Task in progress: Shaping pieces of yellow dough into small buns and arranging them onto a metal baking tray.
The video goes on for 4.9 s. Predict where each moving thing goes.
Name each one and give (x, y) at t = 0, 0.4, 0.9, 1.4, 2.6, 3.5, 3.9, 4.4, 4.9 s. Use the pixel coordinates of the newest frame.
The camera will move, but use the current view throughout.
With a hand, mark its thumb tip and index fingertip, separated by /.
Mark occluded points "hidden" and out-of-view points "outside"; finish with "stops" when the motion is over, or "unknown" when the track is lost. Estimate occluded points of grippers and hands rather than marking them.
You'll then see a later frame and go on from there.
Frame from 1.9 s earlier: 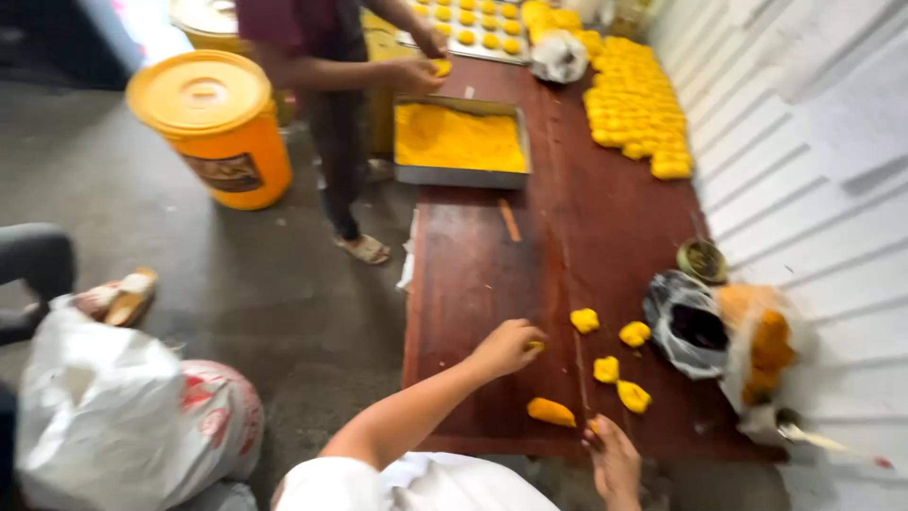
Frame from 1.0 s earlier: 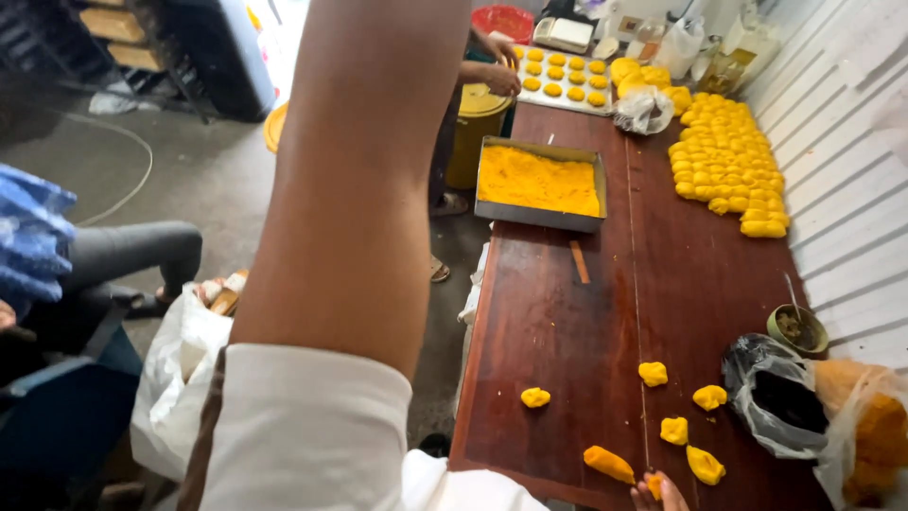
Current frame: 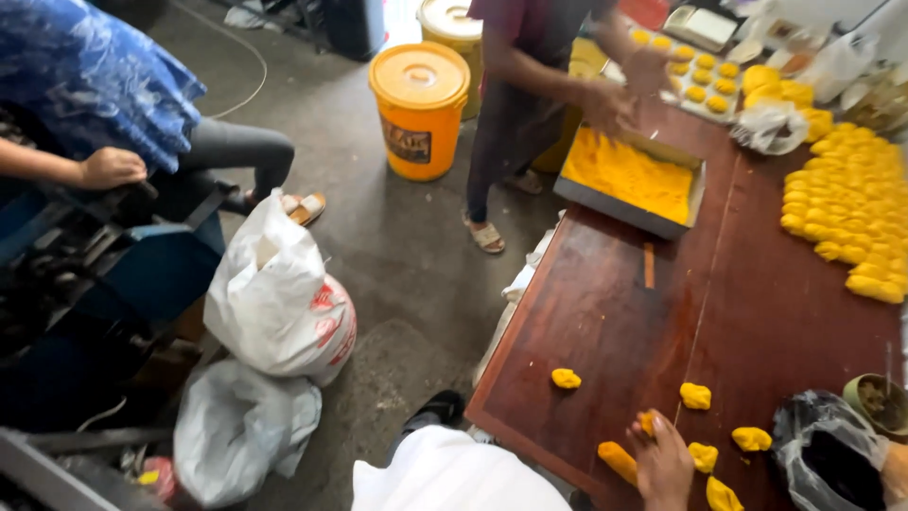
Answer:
yellow dough piece: (566, 378) (566, 378) (566, 378) (579, 388) (576, 391) (568, 389) (549, 391) stops
small orange filling piece: (647, 422) (602, 385) (640, 429) outside hidden hidden hidden hidden hidden
left hand: (210, 222)/(222, 202) (152, 374)/(174, 340) (480, 333)/(497, 322) (577, 399)/(595, 376) (570, 392)/(576, 383) (557, 387)/(563, 379) (537, 395)/(559, 372) (543, 398)/(555, 385) (544, 391)/(550, 386)
right hand: (662, 424)/(654, 413) (615, 383)/(606, 374) (641, 435)/(647, 424) outside (586, 400)/(593, 387) (564, 398)/(578, 385) (548, 405)/(558, 391) stops

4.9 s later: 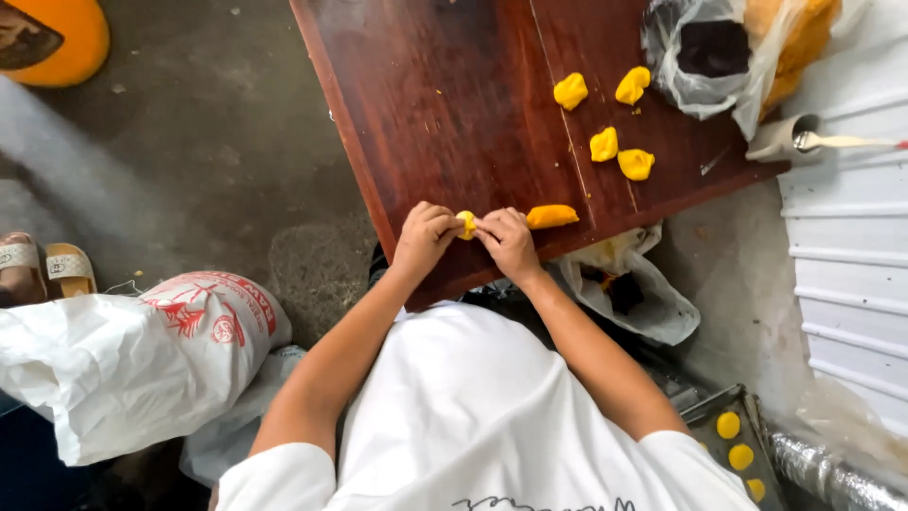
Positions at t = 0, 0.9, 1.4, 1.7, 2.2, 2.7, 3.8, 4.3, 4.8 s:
yellow dough piece: (465, 224) (470, 215) (472, 211) (599, 307) outside hidden hidden hidden (739, 500)
yellow dough piece: (604, 145) (604, 145) (604, 145) (604, 145) (604, 145) (604, 145) (492, 141) (472, 166) (451, 192)
orange filling log: (552, 216) (552, 216) (552, 216) (552, 216) (552, 216) (552, 216) (552, 216) (552, 216) (550, 186)
left hand: (458, 232)/(458, 224) (379, 199)/(363, 173) (417, 211)/(415, 184) (496, 244)/(513, 225) (523, 320)/(546, 308) (452, 314)/(468, 299) (291, 182)/(288, 161) (505, 172)/(516, 126) (481, 152)/(490, 131)
right hand: (475, 230)/(475, 218) (435, 170)/(467, 127) (470, 231)/(477, 211) (559, 304)/(567, 287) outside (695, 477)/(702, 475) (502, 137)/(506, 128) (598, 185)/(605, 168) (563, 196)/(576, 166)

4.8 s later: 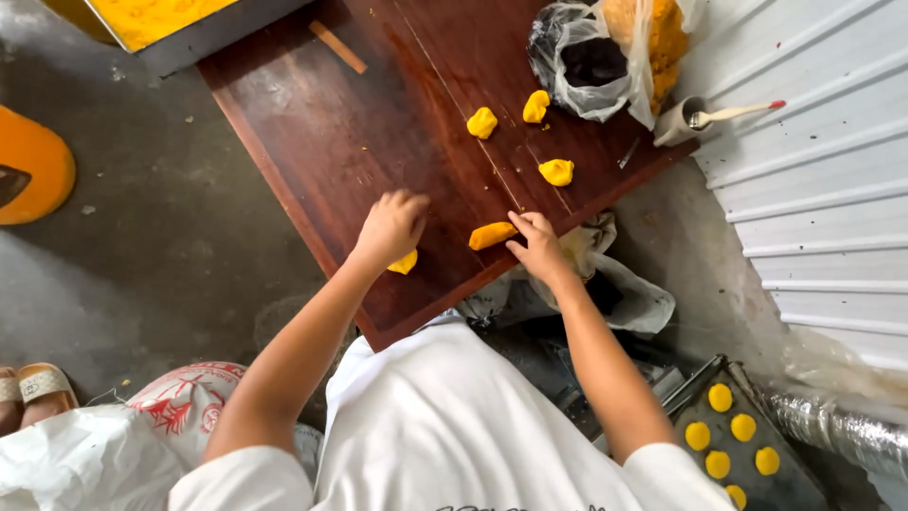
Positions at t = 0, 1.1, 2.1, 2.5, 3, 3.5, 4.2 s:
yellow dough piece: (403, 261) (393, 251) (408, 267) (420, 277) (415, 269) (406, 276) (407, 275)
left hand: (421, 220)/(425, 200) (385, 252)/(386, 237) (410, 257)/(408, 239) (424, 293)/(415, 255) (412, 275)/(410, 266) (409, 292)/(397, 263) (401, 284)/(409, 276)
right hand: (508, 239)/(512, 210) (506, 220)/(506, 201) (426, 274)/(415, 253) (437, 274)/(431, 262) (426, 275)/(418, 262) (417, 285)/(412, 266) (418, 276)/(414, 271)

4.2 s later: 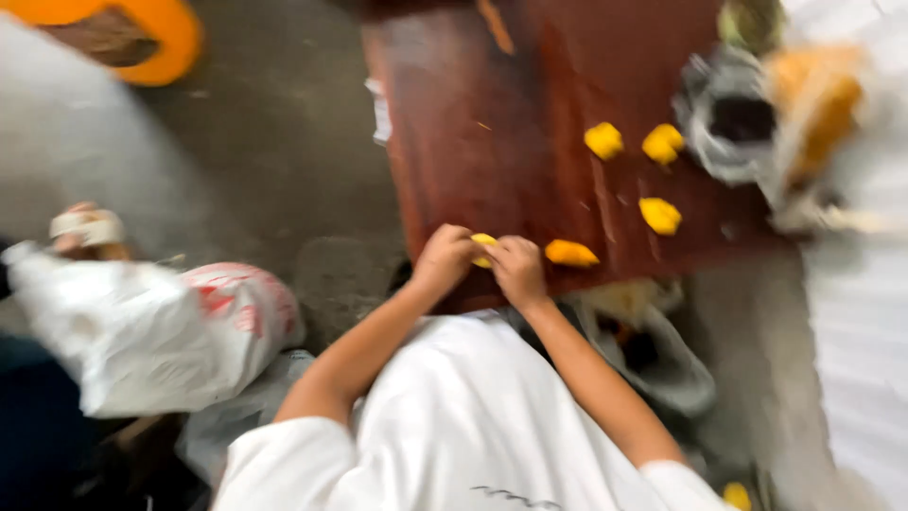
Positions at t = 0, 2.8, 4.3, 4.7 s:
left hand: (471, 257)/(482, 252) (300, 355)/(272, 346) (313, 285)/(287, 272) (317, 288)/(294, 276)

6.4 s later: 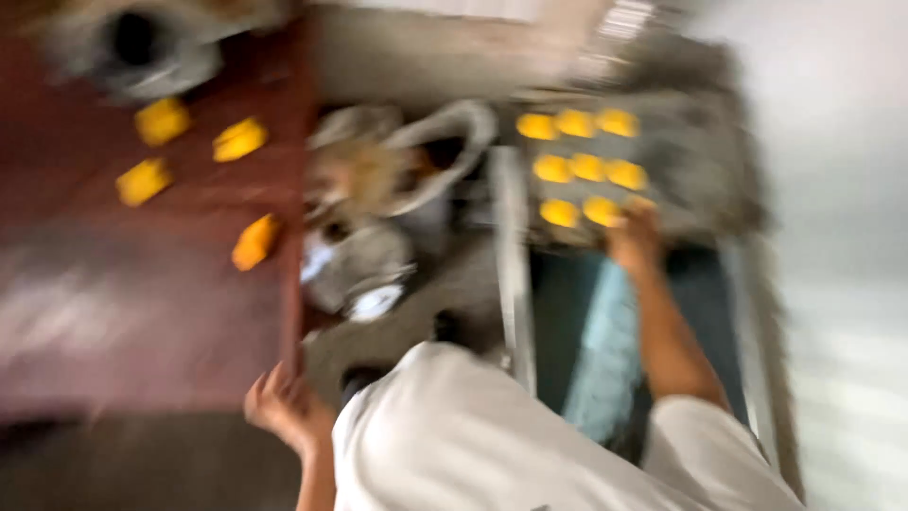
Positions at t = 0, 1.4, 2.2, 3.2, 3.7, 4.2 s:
yellow dough piece: (142, 180) (84, 167) (164, 361) (163, 335) (147, 342) (150, 351)
orange filling log: (255, 241) (229, 237) (221, 238) stops
small orange filling piece: hidden hidden (238, 248) (162, 333) (154, 341) hidden
left hand: (285, 381)/(267, 372) (83, 184)/(39, 163) (140, 325)/(98, 313) (140, 344)/(153, 323) (162, 354)/(141, 335) (169, 356)/(139, 350)
right hand: (613, 218)/(625, 205) (219, 225)/(213, 220) (244, 236)/(232, 235) (164, 325)/(152, 312) (171, 348)/(132, 331) (179, 345)/(150, 334)

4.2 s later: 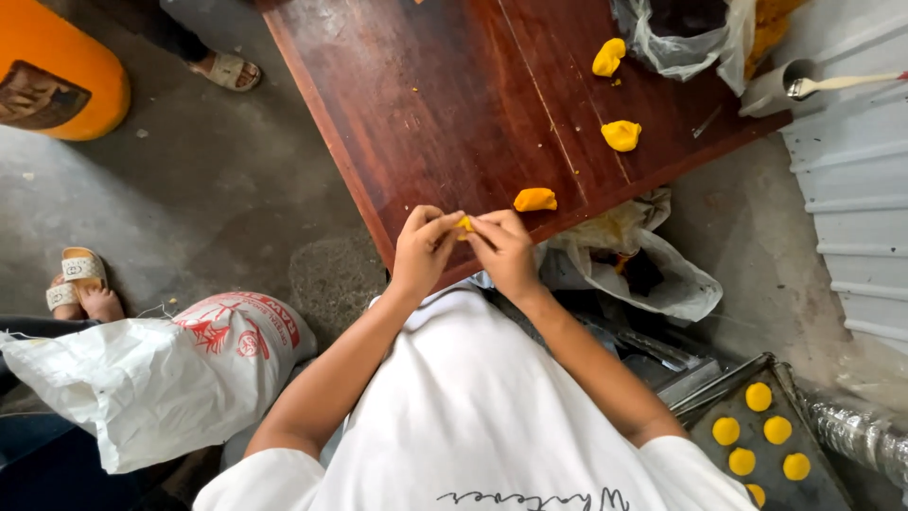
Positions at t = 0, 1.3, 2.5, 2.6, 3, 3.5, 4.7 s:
yellow dough piece: (465, 224) (451, 219) (668, 407) (717, 454) (828, 495) (829, 470) (829, 470)
left hand: (461, 237)/(463, 216) (406, 223)/(399, 199) (502, 240)/(519, 220) (501, 256)/(519, 238) (455, 294)/(467, 275) (441, 290)/(457, 271) (463, 300)/(479, 286)
right hand: (472, 237)/(474, 213) (450, 208)/(462, 170) (679, 417)/(680, 406) (730, 467)/(731, 463) (837, 495)/(832, 490) (798, 429)/(792, 440) (736, 503)/(743, 503)

